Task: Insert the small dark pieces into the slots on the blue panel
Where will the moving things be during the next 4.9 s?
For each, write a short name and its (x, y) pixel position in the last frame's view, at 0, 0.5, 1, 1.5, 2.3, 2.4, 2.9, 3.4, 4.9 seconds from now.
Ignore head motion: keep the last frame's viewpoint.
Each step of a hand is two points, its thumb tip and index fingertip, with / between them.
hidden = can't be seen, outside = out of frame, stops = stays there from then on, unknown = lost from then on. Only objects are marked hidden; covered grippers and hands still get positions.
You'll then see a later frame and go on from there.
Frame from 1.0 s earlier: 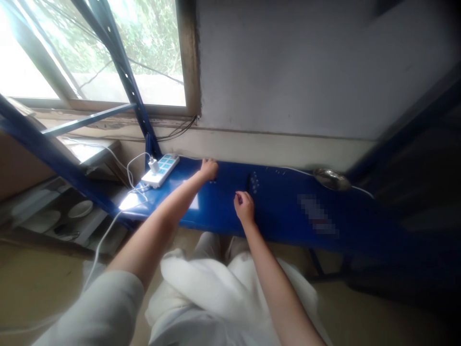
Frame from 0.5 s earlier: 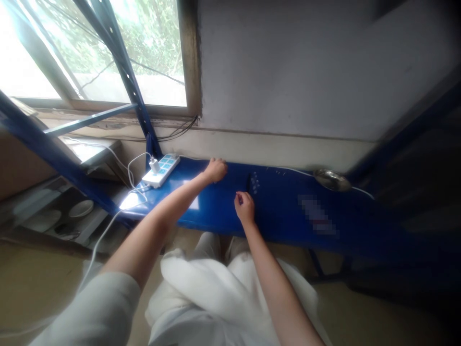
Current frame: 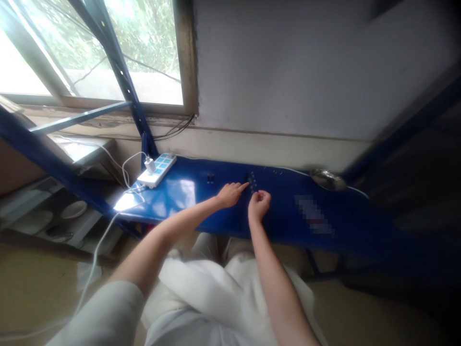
small dark piece with metal tip: hidden hidden (247, 183) (247, 183) (244, 186) (241, 180) (217, 180) stops
left hand: (241, 192)/(248, 183) (242, 189)/(244, 189) (244, 183)/(246, 182) (244, 183)/(245, 182) (241, 186)/(243, 189) (237, 176)/(241, 178) (217, 175)/(219, 176) (217, 174)/(218, 176) (240, 191)/(248, 178)
right hand: (256, 194)/(257, 191) (252, 195)/(254, 193) (250, 193)/(249, 194) (249, 193)/(248, 194) (245, 194)/(244, 192) (245, 193)/(245, 189) (247, 193)/(247, 189) stops

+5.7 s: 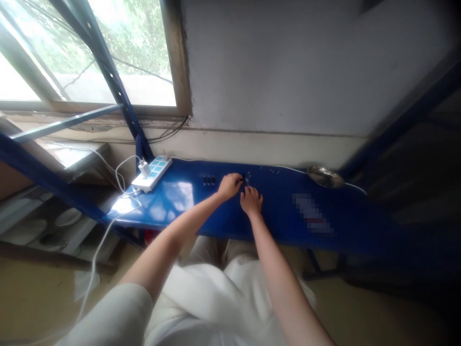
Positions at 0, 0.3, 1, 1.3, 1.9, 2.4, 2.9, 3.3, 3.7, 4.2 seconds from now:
small dark piece with metal tip: (243, 181) (240, 180) (238, 180) (237, 181) (235, 178) (235, 181) (220, 179) stops
left hand: (241, 182)/(242, 180) (239, 178)/(239, 176) (235, 177)/(234, 176) (235, 179)/(234, 177) (232, 174)/(231, 174) (234, 180)/(236, 180) (220, 177)/(221, 176) (217, 176)/(219, 177) stops

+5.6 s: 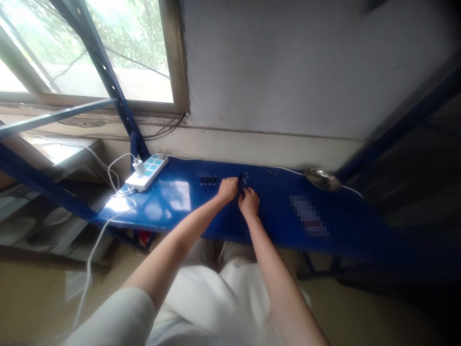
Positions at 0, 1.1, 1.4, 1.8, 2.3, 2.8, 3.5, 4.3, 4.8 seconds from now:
small dark piece with metal tip: (242, 190) (241, 180) (231, 185) (227, 187) (225, 188) (224, 191) (223, 192) (220, 184) (220, 182)
left hand: (236, 185)/(237, 185) (219, 192)/(221, 190) (218, 191)/(218, 189) (215, 190)/(215, 189) (213, 189)/(213, 187) (220, 193)/(223, 189) (220, 194)/(224, 187) (209, 190)/(210, 186) (208, 191)/(210, 187)
right hand: (243, 195)/(243, 189) (245, 184)/(244, 183) (238, 187)/(239, 187) (234, 190)/(233, 188) (232, 191)/(232, 189) (233, 190)/(232, 189) (224, 196)/(223, 195) (220, 185)/(221, 184) (220, 188)/(222, 183)

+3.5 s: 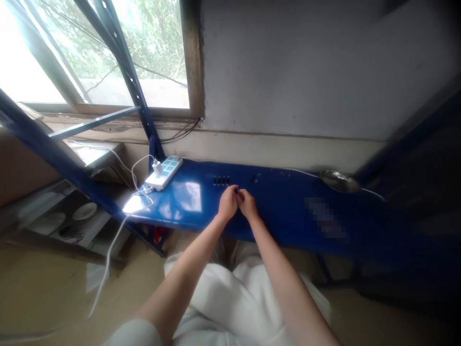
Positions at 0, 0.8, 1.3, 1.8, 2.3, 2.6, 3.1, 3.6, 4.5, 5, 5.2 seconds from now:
small dark piece with metal tip: (238, 190) (233, 184) stops
small dark piece with metal tip: (254, 179) (254, 179) (254, 179) (254, 179) (249, 177) (239, 185) (236, 188) (238, 187) (243, 188) stops
left hand: (234, 193)/(238, 187) (222, 190)/(224, 186) (222, 190)/(223, 186) (225, 190)/(227, 187) (227, 190)/(231, 186) (235, 192)/(240, 184) (231, 190)/(231, 188) (231, 190)/(231, 187) (239, 194)/(243, 185) (240, 194)/(241, 190) (242, 195)/(243, 191)
right hand: (237, 195)/(236, 195) (232, 186)/(234, 184) (232, 188)/(234, 184) (255, 183)/(262, 180) (247, 180)/(248, 181) (241, 188)/(239, 187) (240, 189)/(242, 190) (242, 189)/(242, 189) (244, 190)/(245, 185) stops

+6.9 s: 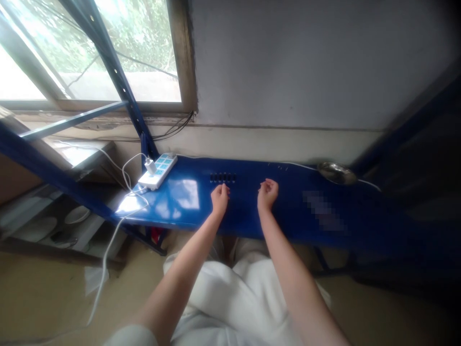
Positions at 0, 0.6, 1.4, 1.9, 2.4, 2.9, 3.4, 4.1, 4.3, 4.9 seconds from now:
small dark piece with metal tip: (234, 178) (234, 178) (234, 178) (235, 178) (235, 177) (234, 186) (235, 187) (248, 180) (248, 182) (251, 180)
left hand: (224, 185)/(229, 191) (224, 187)/(228, 193) (226, 187)/(229, 194) (226, 187)/(229, 194) (228, 186)/(230, 192) (231, 188)/(232, 183) (230, 188)/(232, 184) (241, 181)/(242, 179) (240, 180)/(239, 187) (231, 171)/(230, 184)
right hand: (265, 184)/(266, 179) (264, 188)/(265, 183) (253, 184)/(252, 181) (233, 183)/(235, 177) (235, 180)/(234, 175) (237, 187)/(232, 183) (244, 186)/(238, 183) (260, 174)/(255, 178) (260, 176)/(255, 179) (262, 179)/(256, 175)

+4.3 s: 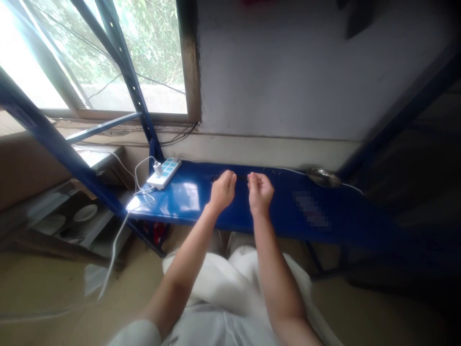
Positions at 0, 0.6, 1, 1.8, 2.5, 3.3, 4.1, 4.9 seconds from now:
small dark piece with metal tip: (243, 178) (245, 176) (240, 176) (242, 178) (254, 167) (251, 176) stops
left hand: (236, 176)/(237, 183) (230, 170)/(229, 181) (226, 168)/(226, 174) (240, 176)/(237, 184) (218, 183)/(219, 186) (223, 191)/(224, 195) stops
right hand: (253, 173)/(249, 177) (254, 176)/(250, 173) (246, 181)/(244, 181) (240, 185)/(239, 185) (251, 169)/(252, 171) (249, 179)/(250, 179) (254, 178)/(253, 179) (228, 184)/(227, 182)

